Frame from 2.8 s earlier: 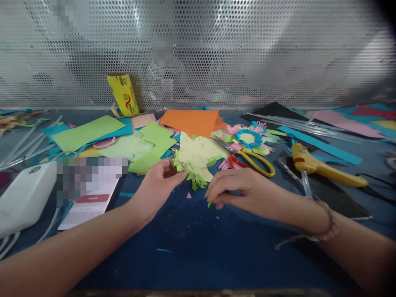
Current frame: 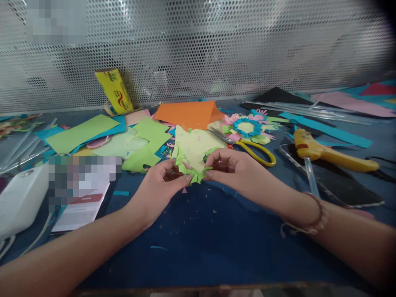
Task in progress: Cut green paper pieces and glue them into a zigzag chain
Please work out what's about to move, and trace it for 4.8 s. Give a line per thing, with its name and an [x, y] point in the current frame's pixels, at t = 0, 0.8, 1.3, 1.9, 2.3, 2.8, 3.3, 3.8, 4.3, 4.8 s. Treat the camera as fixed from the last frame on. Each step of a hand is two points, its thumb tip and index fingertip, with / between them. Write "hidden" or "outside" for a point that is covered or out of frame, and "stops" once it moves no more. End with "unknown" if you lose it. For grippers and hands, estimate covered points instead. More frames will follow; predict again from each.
green paper zigzag chain: [188, 172] [188, 172] [188, 171] [188, 171] [188, 172] [188, 172] [184, 170] [180, 170] [180, 198] [183, 198]
small folded green paper piece: [207, 168] [208, 169] [208, 165] [208, 164] [209, 167] [206, 167] [207, 154] [207, 154] [203, 181] [199, 207]
left hand: [195, 176]/[193, 169] [195, 174]/[192, 169] [195, 174]/[189, 170] [195, 174]/[187, 170] [195, 175]/[189, 171] [190, 173]/[188, 168] [187, 172]/[181, 163] [184, 170]/[183, 164] [183, 186]/[187, 180] [185, 180]/[190, 181]
right hand: [205, 174]/[208, 171] [206, 173]/[210, 169] [198, 174]/[202, 162] [197, 171]/[201, 161] [197, 179]/[199, 161] [199, 178]/[198, 167] [215, 154]/[218, 152] [234, 131]/[238, 141] [237, 130]/[235, 135] [222, 151]/[227, 157]

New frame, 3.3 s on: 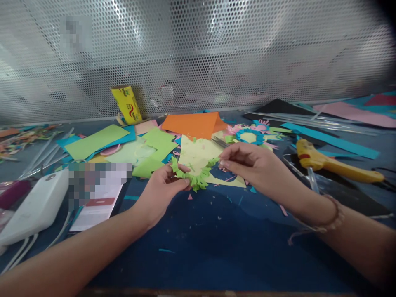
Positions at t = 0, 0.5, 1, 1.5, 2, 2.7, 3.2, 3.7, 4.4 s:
green paper zigzag chain: [191, 177] [188, 177] [187, 203] stops
small folded green paper piece: [212, 163] [212, 163] [209, 187] [205, 212] stops
left hand: [194, 179]/[188, 170] [191, 177]/[190, 171] [190, 191]/[194, 186] [191, 186]/[197, 188] [204, 188]/[203, 181] [210, 191]/[213, 197] [213, 205]/[219, 215] [213, 205]/[220, 210] [216, 197]/[213, 204]
right hand: [219, 162]/[222, 161] [237, 142]/[241, 151] [239, 141]/[238, 145] [226, 160]/[231, 165] [211, 177]/[200, 170] [210, 192]/[191, 176] [212, 205]/[188, 184] [211, 202]/[191, 179] [210, 196]/[196, 170]

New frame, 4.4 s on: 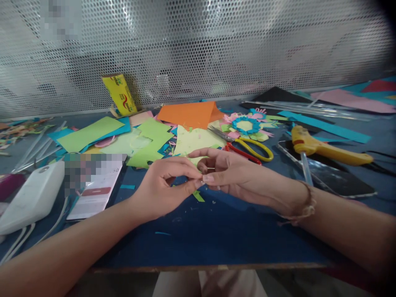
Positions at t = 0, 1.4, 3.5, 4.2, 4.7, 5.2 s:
green paper zigzag chain: [196, 194] [196, 194] [171, 169] [164, 175] [162, 187] [163, 189]
yellow hot glue gun: [313, 145] hidden hidden [291, 108] [232, 155] [230, 158]
left hand: [208, 180]/[206, 187] [183, 163]/[176, 170] [180, 152]/[179, 157] [184, 156]/[182, 162] [181, 170]/[182, 175] [182, 170]/[183, 176]
right hand: [202, 179]/[190, 156] [240, 136]/[242, 135] unknown

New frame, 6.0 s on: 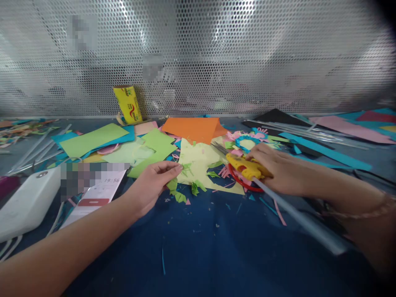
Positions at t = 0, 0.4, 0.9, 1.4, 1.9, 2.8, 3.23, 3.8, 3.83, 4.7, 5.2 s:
green paper zigzag chain: [173, 186] [173, 187] [172, 187] [180, 199] [181, 193] [182, 198] [182, 193] [181, 195] [181, 195] [182, 197] [181, 198]
yellow hot glue gun: [249, 169] [261, 181] stops
small folded green paper piece: hidden [195, 186] [192, 188] [194, 183] [196, 177] [210, 172] [201, 175] [198, 176] stops
left hand: [184, 167]/[183, 169] [185, 168]/[183, 172] [181, 168]/[183, 174] [193, 176]/[189, 182] [190, 175]/[190, 181] [194, 179]/[191, 186] [190, 177]/[188, 177] [190, 179]/[188, 179] [190, 179]/[188, 179] stops
right hand: [254, 172]/[248, 163] [195, 190]/[207, 197] [197, 192]/[200, 197] [206, 192]/[209, 198] [199, 174]/[198, 184] [207, 166]/[209, 172] [202, 179]/[206, 173] [199, 181]/[206, 177] stops

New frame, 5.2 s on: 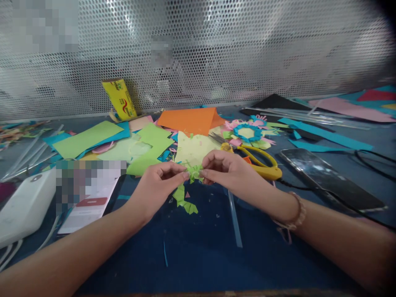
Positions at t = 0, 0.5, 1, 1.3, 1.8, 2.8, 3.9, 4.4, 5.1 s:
green paper zigzag chain: [180, 192] [179, 192] [182, 196] [182, 197] [185, 191] [186, 198] [187, 177] [185, 183] [185, 185]
yellow hot glue gun: [257, 170] [257, 170] [257, 170] [257, 170] [257, 170] [257, 170] [235, 163] [251, 142] [244, 151]
small folded green paper piece: [196, 171] [196, 170] [196, 172] [196, 173] [196, 169] [194, 171] [181, 164] [178, 159] [178, 161]
left hand: [189, 175]/[188, 173] [188, 172]/[187, 172] [193, 177]/[192, 176] [195, 178]/[193, 179] [191, 177]/[189, 169] [196, 178]/[194, 182] [182, 164]/[177, 165] [182, 161]/[178, 167] [183, 162]/[180, 167]
right hand: [199, 174]/[204, 170] [202, 163]/[204, 168] [198, 171]/[198, 162] [198, 170]/[198, 163] [198, 175]/[202, 172] [198, 175]/[199, 178] [247, 171]/[243, 173] [224, 158]/[226, 155] [217, 166]/[221, 166]

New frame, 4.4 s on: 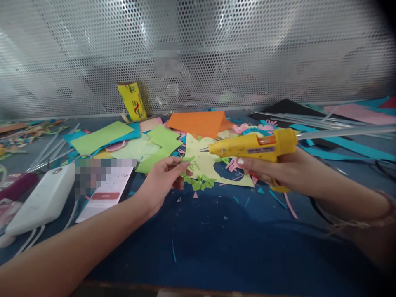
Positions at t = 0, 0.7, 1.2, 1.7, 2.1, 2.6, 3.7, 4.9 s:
green paper zigzag chain: [194, 183] [194, 185] [194, 184] [198, 174] [194, 168] [188, 173] [195, 193] [199, 197]
yellow hot glue gun: [263, 146] [256, 154] [245, 156] [256, 164] [260, 163] stops
small folded green paper piece: hidden hidden hidden hidden [202, 176] [209, 176] stops
left hand: [193, 162]/[188, 167] [194, 163]/[189, 168] [192, 162]/[187, 167] [194, 166]/[188, 163] [190, 160]/[185, 156] [187, 158]/[184, 159] [199, 171]/[194, 168] [206, 175]/[202, 172]
right hand: [234, 160]/[236, 158] [227, 168]/[231, 168] [237, 162]/[240, 162] [268, 164]/[258, 157] [213, 179]/[202, 179] [206, 180]/[204, 182] [213, 174]/[212, 168] [212, 176]/[215, 170]

